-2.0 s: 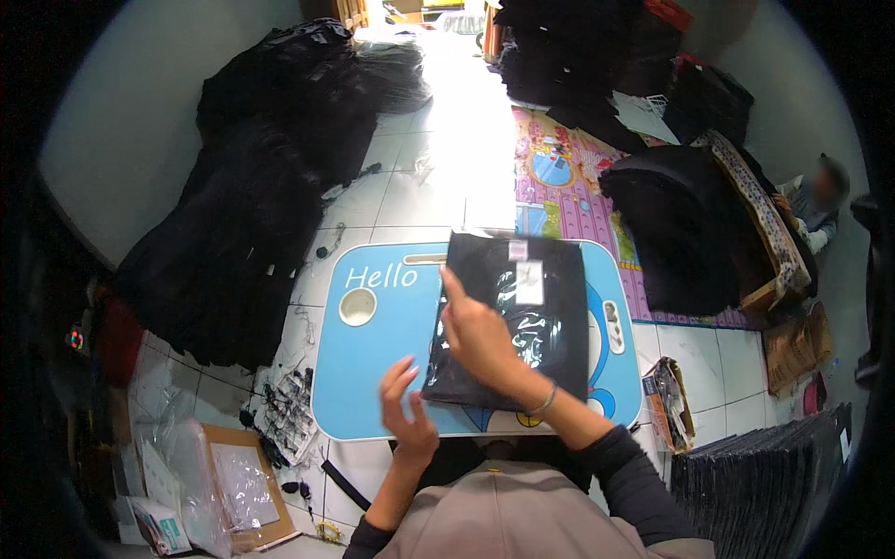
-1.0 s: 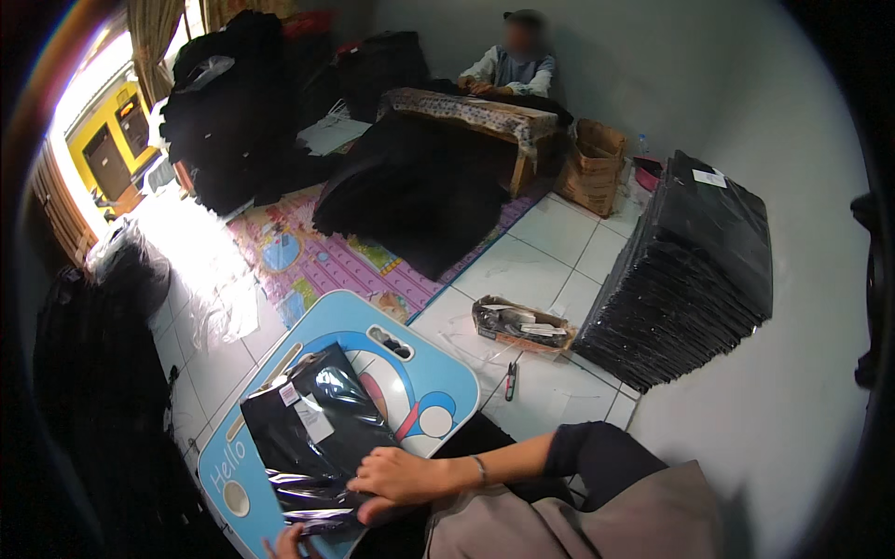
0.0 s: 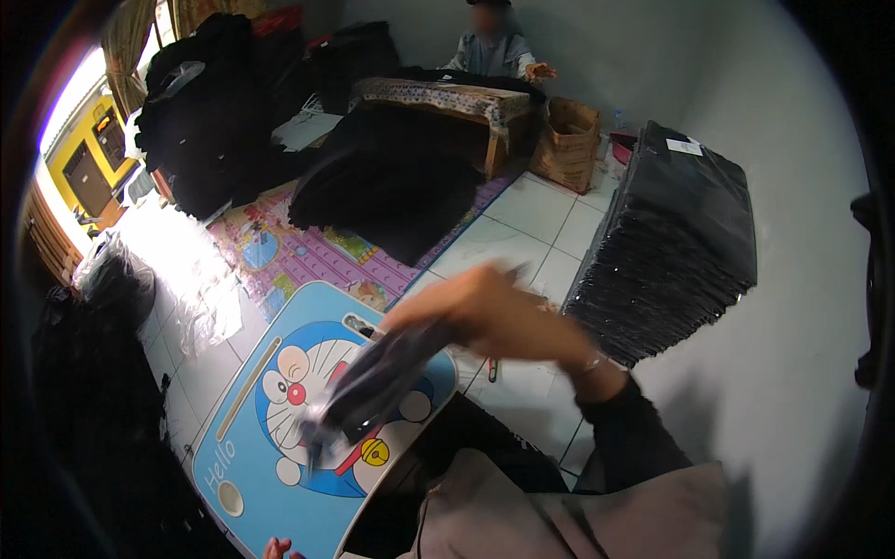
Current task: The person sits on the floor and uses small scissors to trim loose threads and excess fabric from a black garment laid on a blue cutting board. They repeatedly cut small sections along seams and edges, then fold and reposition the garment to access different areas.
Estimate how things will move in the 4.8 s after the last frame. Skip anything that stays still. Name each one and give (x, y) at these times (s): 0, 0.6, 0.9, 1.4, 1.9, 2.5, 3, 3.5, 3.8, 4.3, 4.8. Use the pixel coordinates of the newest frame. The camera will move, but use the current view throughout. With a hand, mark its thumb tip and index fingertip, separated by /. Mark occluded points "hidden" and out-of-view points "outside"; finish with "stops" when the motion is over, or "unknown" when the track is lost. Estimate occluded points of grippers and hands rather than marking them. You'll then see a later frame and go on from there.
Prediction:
black garment in labelled plastic bag: (375, 384) (697, 200) (699, 197) (695, 186) (695, 186) (695, 186) (690, 177) (684, 172) (683, 160) (683, 147) (680, 142)
stack of bagged black garments: (660, 259) (660, 259) (660, 259) (660, 259) (660, 259) (651, 254) (654, 238) (652, 233) (649, 217) (658, 207) (661, 206)
small basket of tags: (501, 305) (501, 305) (501, 305) (500, 306) (463, 307) (443, 301) stops
left hand: (291, 552)/(276, 546) (317, 506)/(302, 498) (320, 505)/(304, 493) (298, 534)/(280, 525) (298, 537)/(289, 529) (380, 398)/(361, 365) (693, 262)/(727, 224) (702, 251)/(722, 219) (696, 219)/(717, 193) (687, 202)/(711, 179) (696, 211)/(704, 170)
right hand: (422, 340)/(388, 330) (705, 215)/(687, 180) (664, 214)/(689, 186) (514, 281)/(513, 269) (489, 305)/(486, 292) (571, 325)/(567, 327) (609, 347)/(600, 347) (607, 337)/(602, 337) (613, 325)/(610, 326) (606, 306)/(606, 308) (586, 305)/(593, 306)

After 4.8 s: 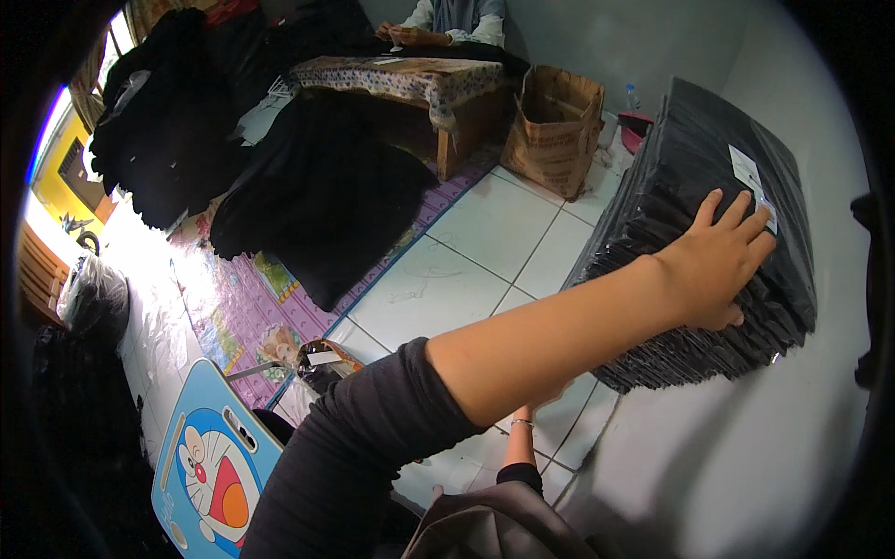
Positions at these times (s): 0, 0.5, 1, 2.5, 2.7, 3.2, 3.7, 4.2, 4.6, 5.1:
stack of bagged black garments: (678, 266) (648, 303) stops
loose black garment: hidden hidden hidden (121, 527) (146, 546) (122, 508) (203, 520) (224, 498) (211, 525) (239, 511)
left hand: (732, 314)/(768, 239) (370, 413)/(388, 341) outside unknown
right hand: (554, 361)/(565, 360) (539, 345)/(554, 338) (405, 287)/(415, 277) (208, 467)/(197, 455) (208, 470)/(198, 459) (195, 528)/(193, 523) (235, 520)/(240, 481) (218, 521)/(217, 486) (210, 471)/(213, 432) (413, 395)/(412, 391)

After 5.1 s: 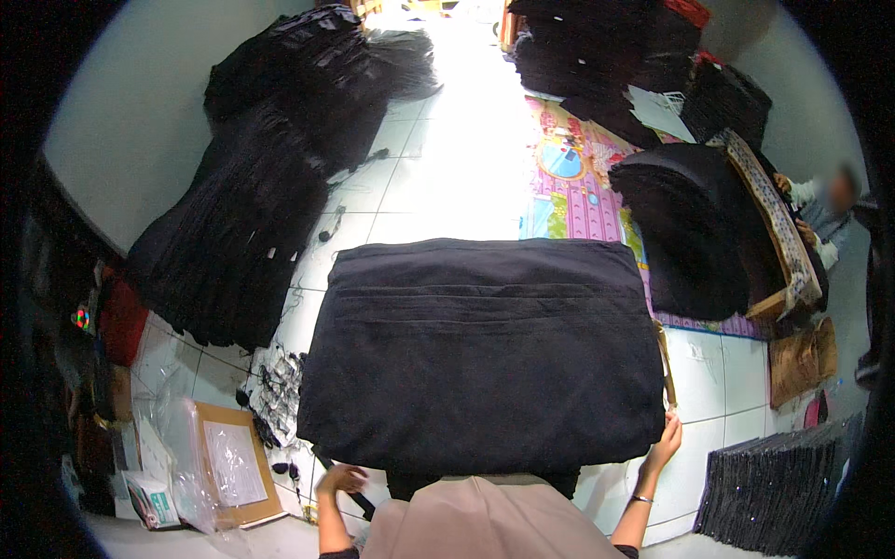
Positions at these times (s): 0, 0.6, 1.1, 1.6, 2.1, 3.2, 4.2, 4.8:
loose black garment: (482, 356) (489, 357) (489, 357) (489, 357) (479, 356) (482, 355) (449, 344) (440, 342)
left hand: (358, 481)/(364, 479) (396, 503)/(398, 495) (394, 486)/(392, 480) (345, 439)/(345, 433) (344, 396)/(312, 389) (303, 339)/(289, 330) (376, 341)/(382, 332) (394, 349)/(391, 329)
right hand: (670, 417)/(661, 412) (572, 470)/(570, 469) (576, 452)/(585, 442) (613, 441)/(617, 431) (626, 368)/(661, 346) (656, 405)/(652, 407) (458, 371)/(467, 352) (417, 394)/(426, 360)

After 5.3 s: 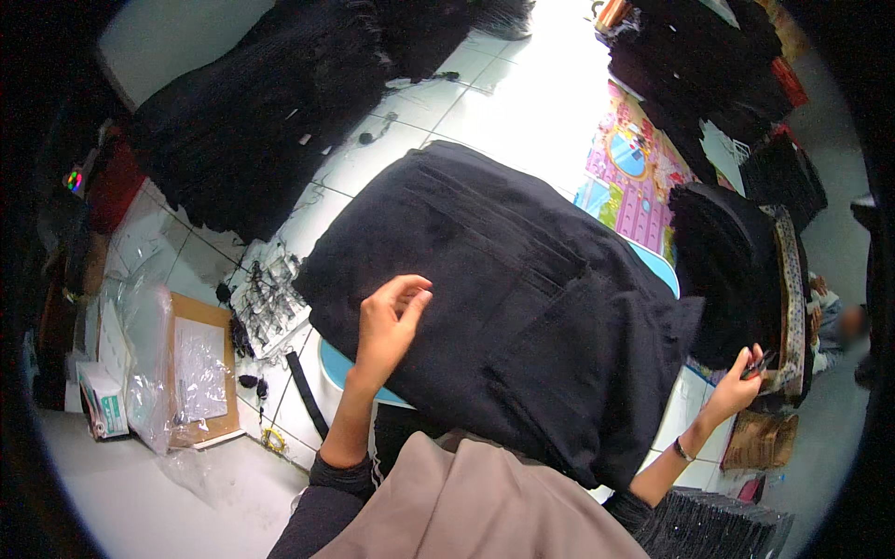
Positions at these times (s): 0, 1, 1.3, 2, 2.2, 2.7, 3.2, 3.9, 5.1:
small thread scissors: (757, 368) (498, 344) (526, 335) (589, 314) (585, 322) (549, 337) (569, 319) (576, 363) (544, 361)
loose black garment: (496, 310) (506, 305) stops
left hand: (429, 296)/(428, 289) (476, 315)/(483, 313) (498, 325)/(506, 320) (537, 331)/(543, 326) (533, 330)/(534, 325) (530, 325)/(531, 322) (532, 304)/(529, 308) (517, 357)/(516, 349) (522, 351)/(522, 346)
right hand: (742, 343)/(747, 342) (514, 345)/(508, 332) (557, 329)/(551, 316) (588, 316)/(571, 330) (584, 322)/(574, 333) (546, 342)/(568, 342) (561, 321)/(573, 298) (569, 363)/(574, 366) (540, 366)/(564, 371)

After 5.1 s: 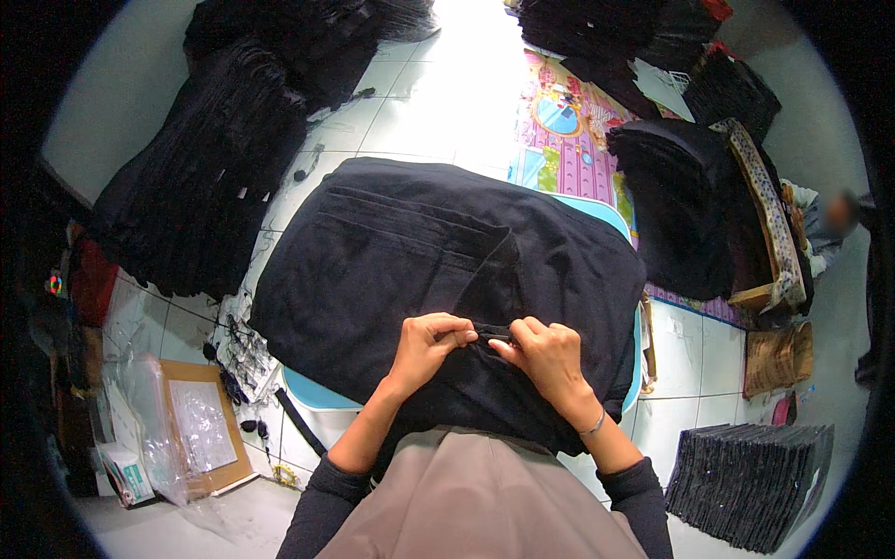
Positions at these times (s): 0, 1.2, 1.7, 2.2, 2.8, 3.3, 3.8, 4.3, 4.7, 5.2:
small thread scissors: (496, 338) (487, 337) (488, 344) hidden hidden (520, 312) (508, 328) (501, 330) (529, 318) (518, 323)
left hand: (471, 334)/(471, 330) (438, 339)/(437, 334) (282, 299)/(275, 297) (303, 306)/(292, 291) (461, 333)/(463, 318) (490, 332)/(497, 316) (480, 321)/(480, 316) (479, 320)/(479, 316) (466, 304)/(461, 298) (485, 316)/(483, 312)
right hand: (493, 344)/(520, 343) (484, 348)/(513, 343) (484, 347)/(504, 336) (694, 270)/(694, 257) (527, 303)/(522, 291) (510, 316)/(519, 316) (503, 334)/(524, 335) (495, 337)/(515, 338) (514, 317)/(526, 323) (512, 326)/(531, 329)

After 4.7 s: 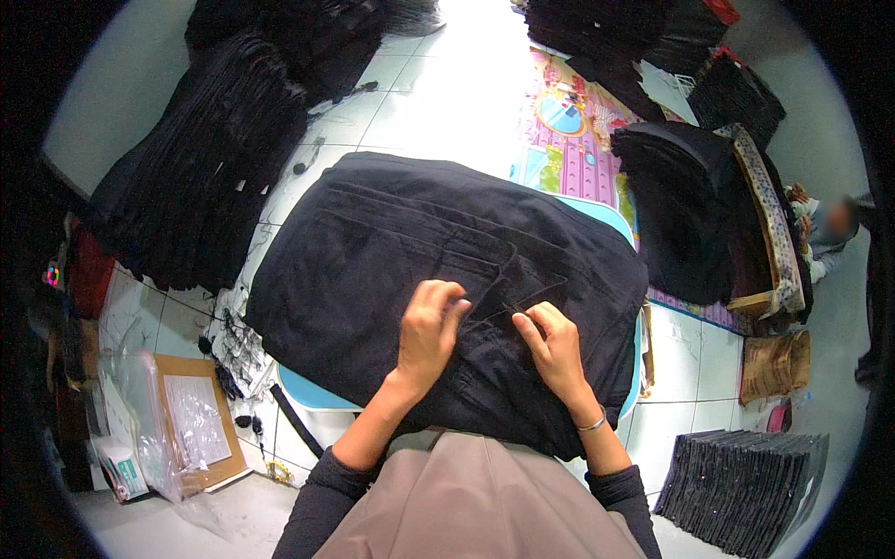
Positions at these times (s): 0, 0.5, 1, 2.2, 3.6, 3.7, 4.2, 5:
small thread scissors: (529, 320) (517, 324) (533, 321) (520, 310) (525, 353) (513, 356) (511, 352) (527, 337)
left hand: (465, 304)/(461, 299) (484, 317)/(482, 313) (488, 325)/(497, 318) (491, 315)/(489, 310) (489, 355)/(492, 346) (487, 352)/(487, 345) (484, 345)/(481, 339) (425, 345)/(423, 335)
right hand: (514, 319)/(525, 325) (511, 328)/(531, 330) (520, 318)/(533, 329) (514, 316)/(532, 318) (519, 361)/(538, 357) (510, 366)/(536, 363) (510, 362)/(534, 360) (519, 342)/(539, 348)

